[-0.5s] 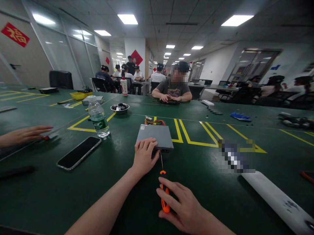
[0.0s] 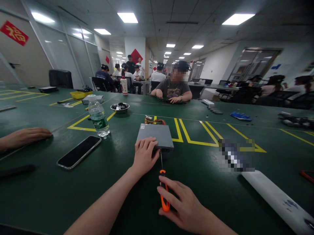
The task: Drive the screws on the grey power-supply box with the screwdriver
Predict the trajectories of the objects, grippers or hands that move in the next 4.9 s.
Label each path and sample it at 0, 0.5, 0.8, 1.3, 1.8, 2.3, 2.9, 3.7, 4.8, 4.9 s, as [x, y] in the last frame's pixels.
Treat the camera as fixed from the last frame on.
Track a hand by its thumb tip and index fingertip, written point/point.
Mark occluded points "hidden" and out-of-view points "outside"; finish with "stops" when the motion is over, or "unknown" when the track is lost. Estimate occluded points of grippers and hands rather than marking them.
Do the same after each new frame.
right hand: [164, 209]/[159, 189] [163, 209]/[158, 191] [161, 217]/[160, 190] [164, 214]/[160, 195] [168, 210]/[162, 193] [164, 213]/[159, 192] [162, 214]/[159, 197] [163, 213]/[158, 196] [165, 211]/[161, 194] [164, 212]/[162, 192]

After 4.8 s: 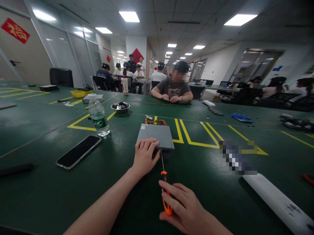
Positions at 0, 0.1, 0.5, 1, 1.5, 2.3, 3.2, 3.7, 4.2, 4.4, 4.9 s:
orange and black screwdriver: [165, 183] [166, 185] [168, 184] [166, 184] [171, 181] [179, 191] [190, 182] [190, 183] [183, 182] [180, 185] [177, 185]
right hand: [166, 216]/[162, 198] [165, 216]/[163, 195] [168, 218]/[167, 194] [169, 202]/[163, 194] [169, 189]/[171, 195] [180, 199]/[178, 193] [193, 189]/[190, 186] [192, 190]/[187, 186] [184, 194]/[178, 194] [178, 207]/[174, 193] [177, 216]/[172, 201]

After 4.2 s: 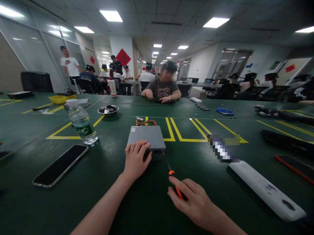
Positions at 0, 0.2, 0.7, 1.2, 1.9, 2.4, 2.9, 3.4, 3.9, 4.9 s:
orange and black screwdriver: [174, 180] [172, 183] [169, 184] stops
right hand: [176, 192]/[171, 193] [171, 207]/[167, 193] [170, 216]/[165, 201] [170, 218]/[164, 198] [171, 213]/[164, 196] [171, 214]/[164, 195] [171, 214]/[164, 196] [168, 217]/[163, 197] [168, 217]/[163, 196] [167, 216]/[166, 195]

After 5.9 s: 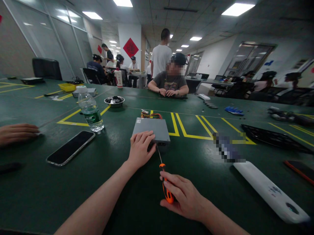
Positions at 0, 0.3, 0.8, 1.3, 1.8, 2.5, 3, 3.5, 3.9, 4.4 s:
right hand: [165, 203]/[163, 184] [162, 208]/[159, 185] [157, 205]/[157, 188] [162, 204]/[160, 188] [159, 206]/[157, 186] [163, 201]/[157, 190] [162, 198]/[161, 189] [164, 201]/[159, 185] [163, 204]/[159, 186] [161, 200]/[158, 190]

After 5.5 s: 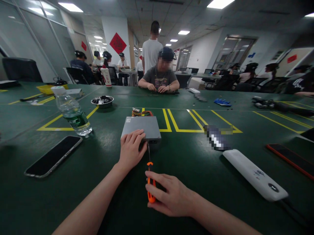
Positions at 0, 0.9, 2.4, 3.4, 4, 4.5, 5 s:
orange and black screwdriver: [150, 173] [150, 173] [166, 169] [160, 172] stops
right hand: [149, 205]/[147, 187] [150, 202]/[145, 185] [169, 192]/[162, 182] [161, 201]/[155, 186] stops

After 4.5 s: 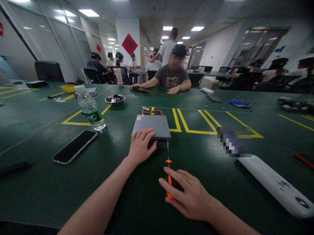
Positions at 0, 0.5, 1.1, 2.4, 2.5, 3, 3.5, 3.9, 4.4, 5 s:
orange and black screwdriver: [169, 170] [169, 171] [168, 170] [174, 171] [173, 171] [175, 171] [172, 171] stops
right hand: [170, 196]/[162, 182] [169, 197]/[162, 182] [168, 197]/[164, 183] [170, 197]/[171, 182] [171, 192]/[171, 180] [169, 195]/[170, 179] [171, 197]/[167, 180] [173, 198]/[167, 181] [169, 196]/[167, 188] [168, 197]/[167, 187]

